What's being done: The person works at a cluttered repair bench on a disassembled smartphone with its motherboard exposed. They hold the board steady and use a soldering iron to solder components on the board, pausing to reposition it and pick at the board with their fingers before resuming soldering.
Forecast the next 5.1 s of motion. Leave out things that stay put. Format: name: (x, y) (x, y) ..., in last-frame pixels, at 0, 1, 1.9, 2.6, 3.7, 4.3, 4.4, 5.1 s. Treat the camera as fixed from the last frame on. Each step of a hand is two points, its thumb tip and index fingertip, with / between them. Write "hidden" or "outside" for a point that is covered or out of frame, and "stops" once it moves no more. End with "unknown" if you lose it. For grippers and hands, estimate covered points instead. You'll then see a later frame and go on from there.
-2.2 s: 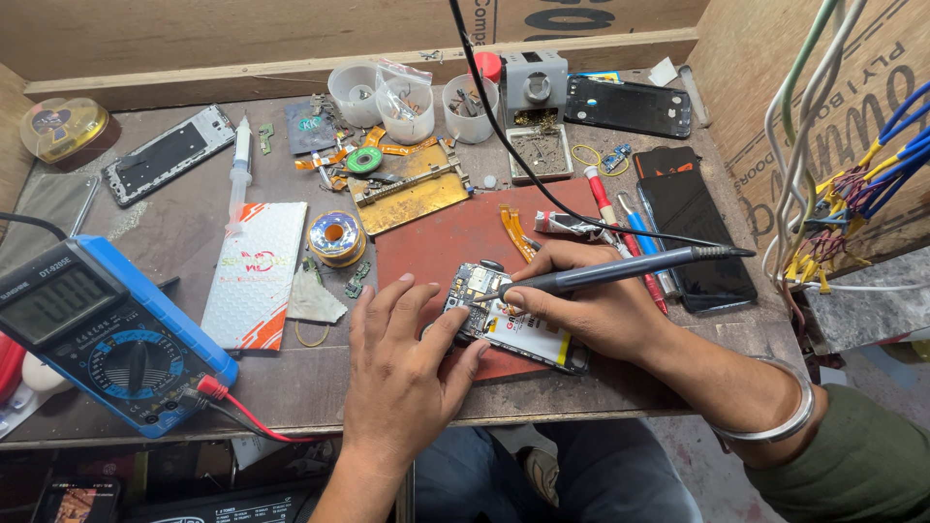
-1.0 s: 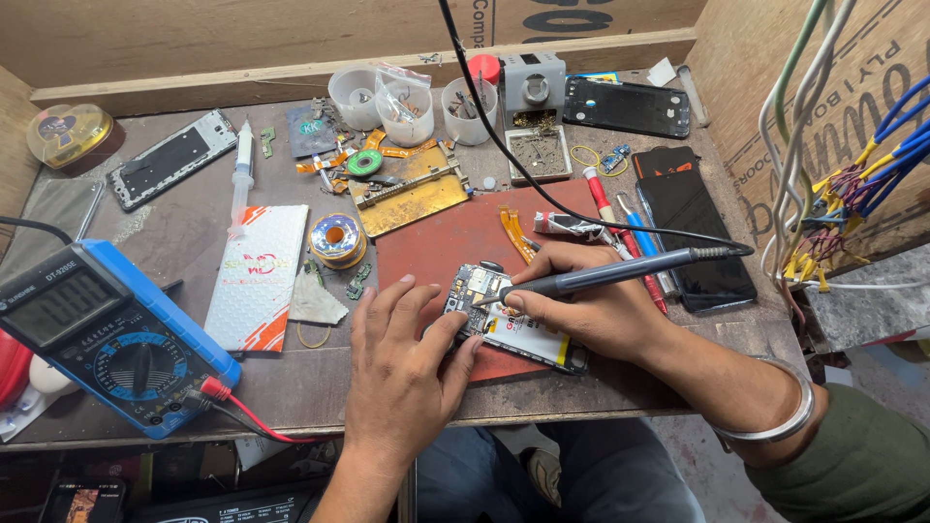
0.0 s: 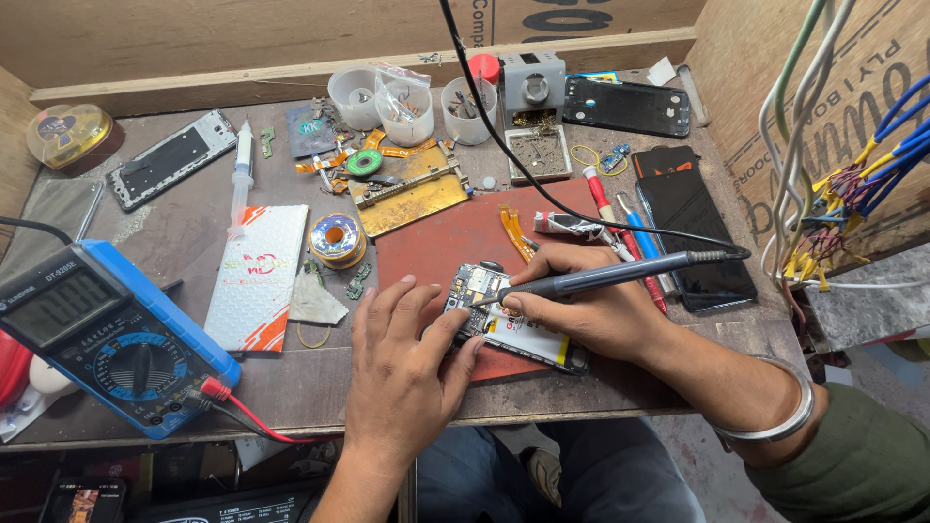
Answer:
left hand: (477, 347)/(459, 315) (478, 347)/(459, 314) (477, 349)/(460, 315) (476, 348)/(460, 312) (443, 292)/(464, 296) (477, 322)/(458, 300) (478, 324)/(461, 300) (477, 333)/(461, 305)

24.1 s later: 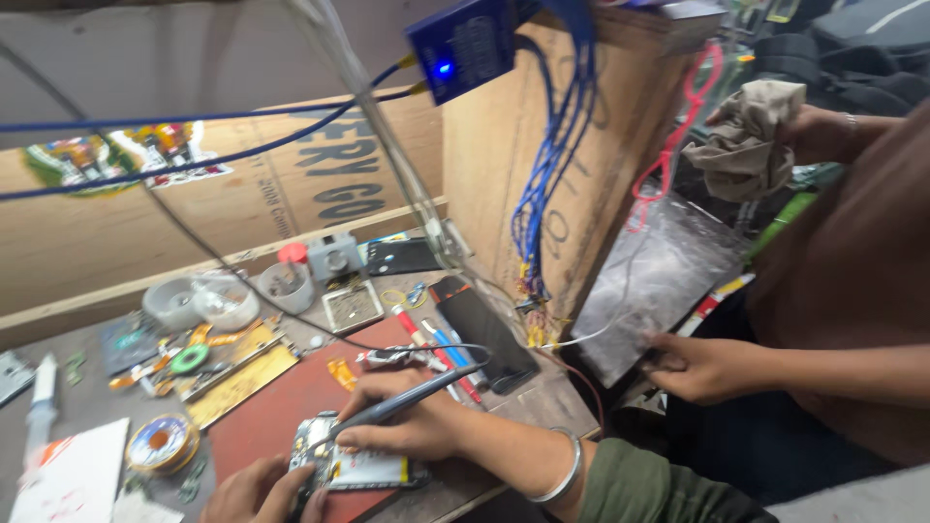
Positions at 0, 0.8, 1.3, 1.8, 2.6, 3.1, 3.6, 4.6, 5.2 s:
grey-blue soldering iron: (398, 402) (407, 387) (409, 386) (407, 389) (408, 388) (410, 389) (411, 387) (414, 393) (415, 394)
left hand: (327, 484)/(306, 465) (314, 489)/(297, 463) (312, 493)/(292, 468) (315, 494)/(297, 467) (310, 496)/(293, 470) stops

